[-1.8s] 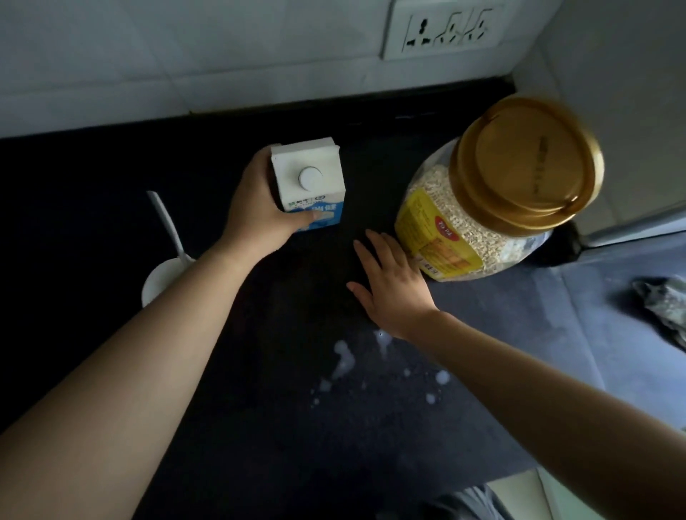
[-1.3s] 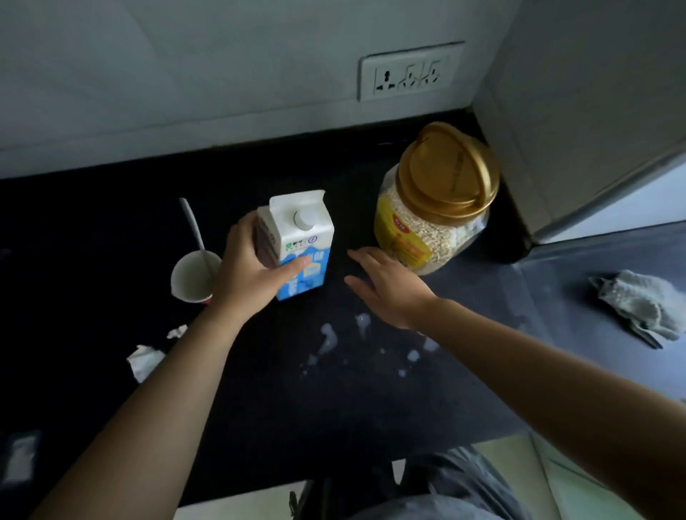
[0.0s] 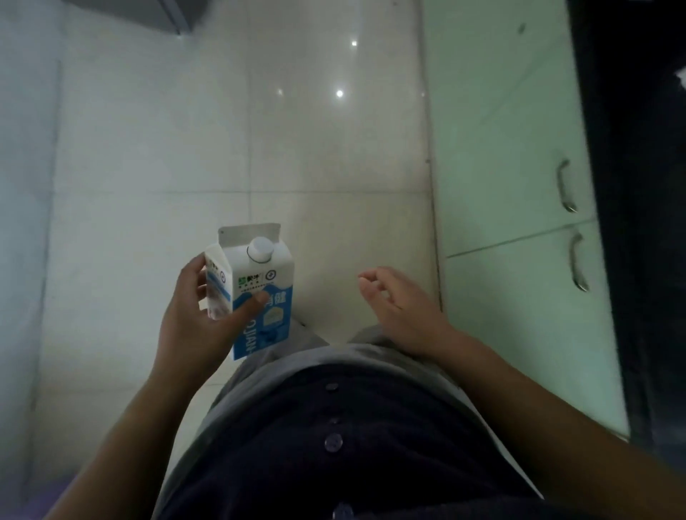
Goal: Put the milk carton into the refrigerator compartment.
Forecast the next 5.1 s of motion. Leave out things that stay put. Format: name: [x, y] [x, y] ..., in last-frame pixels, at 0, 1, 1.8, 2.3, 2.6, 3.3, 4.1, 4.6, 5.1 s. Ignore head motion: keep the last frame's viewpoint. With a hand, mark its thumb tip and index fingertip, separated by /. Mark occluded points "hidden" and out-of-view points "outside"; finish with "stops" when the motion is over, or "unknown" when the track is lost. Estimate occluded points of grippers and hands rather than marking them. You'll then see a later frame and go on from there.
blue and white milk carton: [254, 292] outside outside outside outside outside outside outside outside
left hand: [261, 301]/[219, 251] outside outside outside outside outside outside outside outside
right hand: [359, 279]/[355, 276] outside outside outside outside outside outside outside outside

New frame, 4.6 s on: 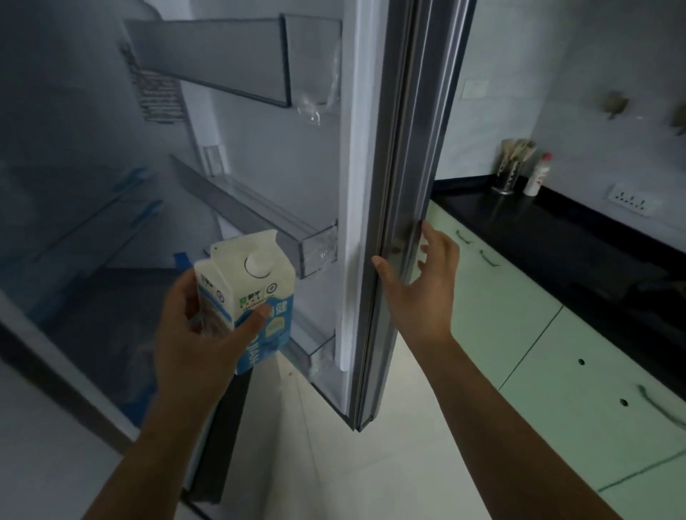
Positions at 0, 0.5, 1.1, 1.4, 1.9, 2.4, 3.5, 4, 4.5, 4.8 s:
blue and white milk carton: [248, 300] [277, 253] [309, 216] [306, 216] [249, 221] [13, 208] outside outside stops
gray refrigerator door: [338, 204] [342, 178] [342, 160] [341, 158] [249, 172] stops
left hand: [261, 319]/[221, 270] [293, 257]/[262, 225] [324, 214]/[294, 191] [327, 208]/[291, 192] [289, 205]/[232, 198] [61, 189]/outside outside outside [271, 155]/[262, 136] [296, 173]/[287, 154]
right hand: [376, 257]/[422, 221] [359, 222]/[361, 205] [372, 179]/[374, 174] [377, 169]/[378, 166] [297, 169]/[285, 163] [96, 193]/[90, 189] [61, 208]/[57, 200] [133, 173]/[124, 165] [309, 138]/[306, 120] [348, 169]/[346, 154]

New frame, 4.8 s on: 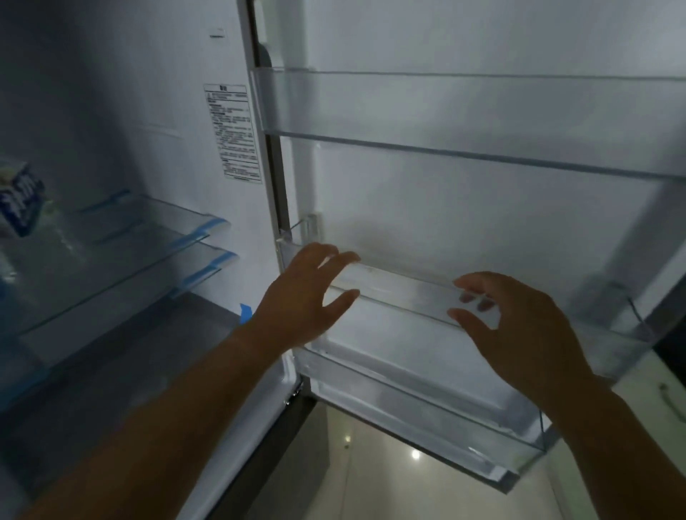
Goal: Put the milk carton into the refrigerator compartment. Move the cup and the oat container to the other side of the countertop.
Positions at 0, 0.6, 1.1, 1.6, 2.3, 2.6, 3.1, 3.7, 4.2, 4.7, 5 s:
gray refrigerator door: [461, 225] [463, 276] [374, 402] outside outside outside outside [201, 418] [201, 418] hidden hidden
left hand: [356, 291]/[356, 256] [307, 321]/[302, 257] outside/[291, 459] outside unknown
right hand: [447, 312]/[452, 284] [481, 416]/[466, 364] outside outside outside outside outside outside unknown

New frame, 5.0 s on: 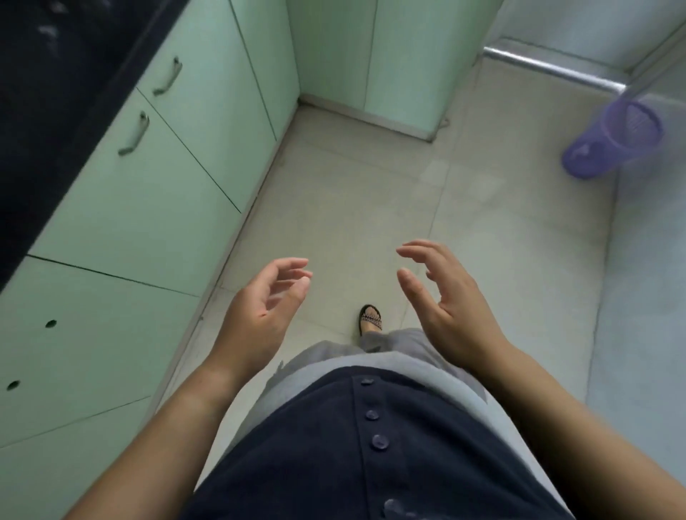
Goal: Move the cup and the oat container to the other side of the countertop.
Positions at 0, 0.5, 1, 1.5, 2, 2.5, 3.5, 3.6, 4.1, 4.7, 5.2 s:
red paper cup: hidden outside outside outside outside outside outside outside outside [205, 180] [192, 463]
long metal spoon: hidden hidden outside outside outside outside outside outside outside [134, 165] outside
oat container with gold lid: hidden hidden outside outside outside outside outside outside outside [246, 136] [180, 346]
left hand: [304, 281]/[312, 265] [216, 122]/[224, 120] outside outside [19, 14]/outside outside outside outside outside [211, 143]/[155, 168] [188, 437]/[146, 484]
right hand: [402, 269]/[395, 254] [304, 88]/[301, 101] outside outside outside outside outside outside outside [182, 56]/[203, 57] [108, 381]/[125, 361]

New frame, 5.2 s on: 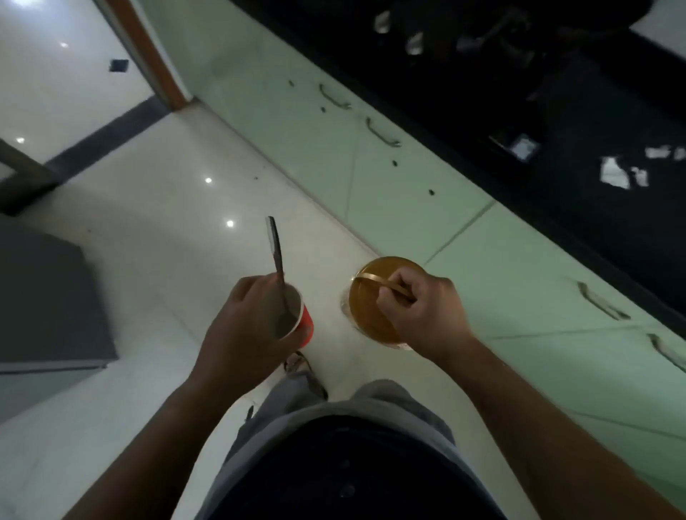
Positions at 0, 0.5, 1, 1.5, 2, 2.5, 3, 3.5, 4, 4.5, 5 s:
red paper cup: [292, 317] [128, 209] [65, 58] outside outside outside outside outside outside stops
long metal spoon: [278, 256] [82, 145] outside outside outside outside outside outside outside outside outside
oat container with gold lid: [381, 302] [172, 162] [127, 6] outside outside outside outside outside outside stops
left hand: [313, 329]/[295, 296] [146, 215]/[110, 173] [79, 48]/[49, 21] outside outside outside outside outside outside outside outside
right hand: [381, 290]/[392, 306] [186, 132]/[193, 146] outside/[136, 8] outside outside outside outside outside outside outside outside

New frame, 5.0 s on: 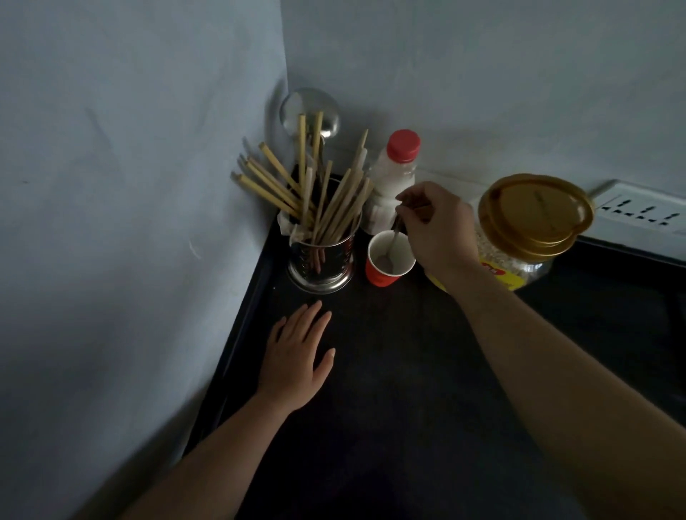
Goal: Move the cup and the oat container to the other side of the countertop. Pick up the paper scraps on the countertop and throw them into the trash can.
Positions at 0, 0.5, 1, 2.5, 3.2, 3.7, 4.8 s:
long metal spoon: [394, 234] [406, 135] [349, 228] hidden hidden hidden hidden
left hand: [330, 348]/[325, 313] [331, 350]/[327, 314] [323, 359]/[322, 325] outside outside unknown
right hand: [401, 206]/[399, 195] [441, 70]/[438, 52] [350, 225]/[348, 214] unknown

